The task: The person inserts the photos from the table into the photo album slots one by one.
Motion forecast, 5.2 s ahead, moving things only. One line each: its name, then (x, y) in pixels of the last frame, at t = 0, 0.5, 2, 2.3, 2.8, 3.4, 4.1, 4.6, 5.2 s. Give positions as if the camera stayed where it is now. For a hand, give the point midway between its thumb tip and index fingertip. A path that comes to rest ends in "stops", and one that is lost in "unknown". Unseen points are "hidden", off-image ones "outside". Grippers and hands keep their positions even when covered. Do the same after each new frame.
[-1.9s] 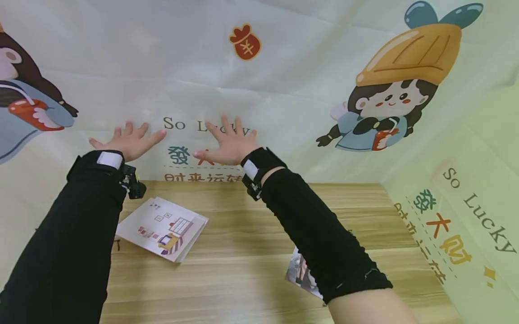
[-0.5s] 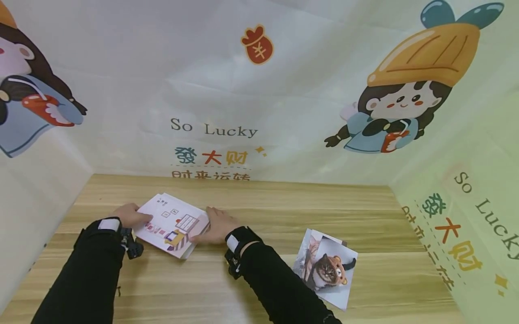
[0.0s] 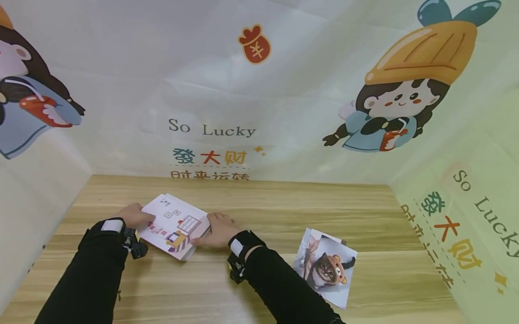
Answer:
white illustrated photo album: (173, 226) (196, 229) (234, 242) stops
right hand: (199, 223) (214, 223) (239, 221) (242, 219) (244, 219) (244, 220) (234, 200) (224, 192) (219, 194)

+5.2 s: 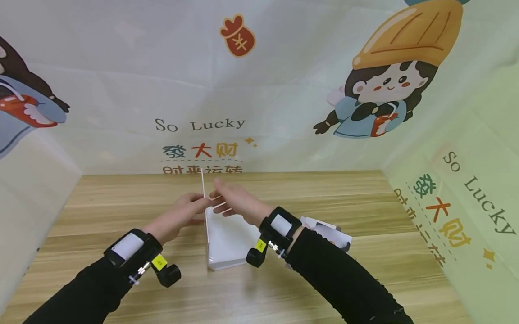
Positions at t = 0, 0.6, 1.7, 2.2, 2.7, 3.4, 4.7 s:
white illustrated photo album: (227, 234) (218, 232) (203, 237) (204, 237) (204, 237) (206, 235) hidden
photo of cat in tiger hat: (332, 240) (332, 240) (332, 240) (332, 240) (332, 240) (332, 240) (323, 261)
left hand: (206, 197) (186, 199) (156, 221) (162, 223) (178, 221) (207, 211) unknown
right hand: (211, 188) (226, 199) (232, 220) (233, 220) (236, 218) (314, 214) (333, 243)

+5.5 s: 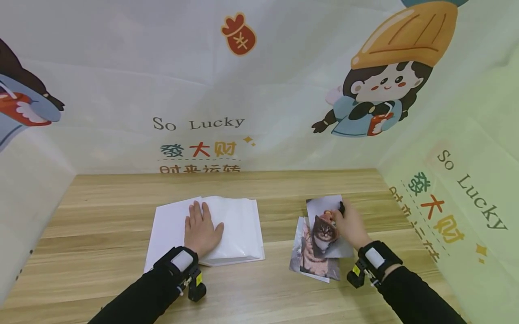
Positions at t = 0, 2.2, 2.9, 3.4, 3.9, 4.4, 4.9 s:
white illustrated photo album: (204, 232) (214, 245) stops
photo of cat in tiger hat: (328, 226) (234, 189) (241, 186) (238, 191) (236, 202) (236, 207) (235, 209)
left hand: (209, 210) (217, 219) (217, 221) unknown
right hand: (324, 202) (241, 180) (252, 179) (248, 181) (244, 191) (245, 181) (233, 182)

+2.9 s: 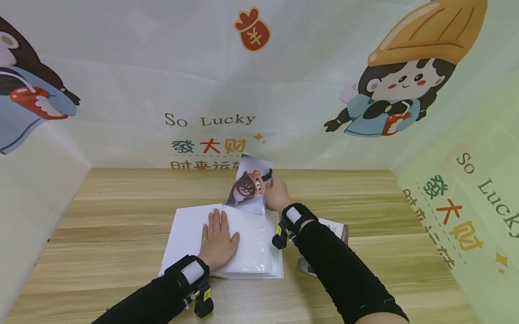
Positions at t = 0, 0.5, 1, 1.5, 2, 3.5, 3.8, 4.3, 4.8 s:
photo of cat in tiger hat: (251, 184) (247, 189) (245, 200) (245, 205) (244, 207) (243, 228) (243, 232) (243, 237) (243, 238)
right hand: (261, 177) (257, 179) (253, 189) (254, 179) (242, 179) (237, 200) (237, 206) stops

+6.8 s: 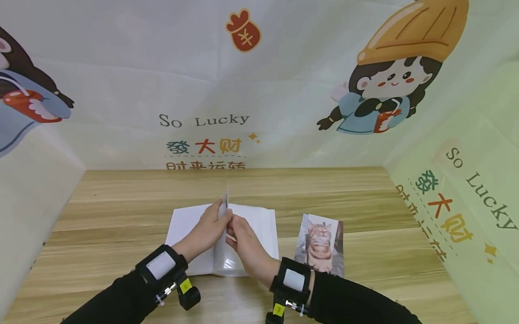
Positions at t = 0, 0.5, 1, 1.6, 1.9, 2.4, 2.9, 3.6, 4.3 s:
left hand: (223, 202) (202, 205) (184, 205) (183, 215) (188, 218) (188, 220) stops
right hand: (227, 214) (206, 222) (196, 232) (191, 243) (190, 252) (221, 229) (290, 188) (329, 209) (323, 224)

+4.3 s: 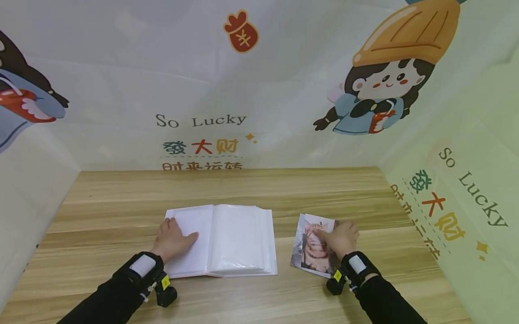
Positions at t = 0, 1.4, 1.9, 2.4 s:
white illustrated photo album: (212, 240) (221, 242) (234, 247) (233, 246)
photo of ginger cat: (316, 245) (332, 220) (308, 184) (256, 175)
left hand: (184, 222) (193, 224) (202, 225) (190, 216)
right hand: (320, 224) (333, 193) (311, 161) (264, 155)

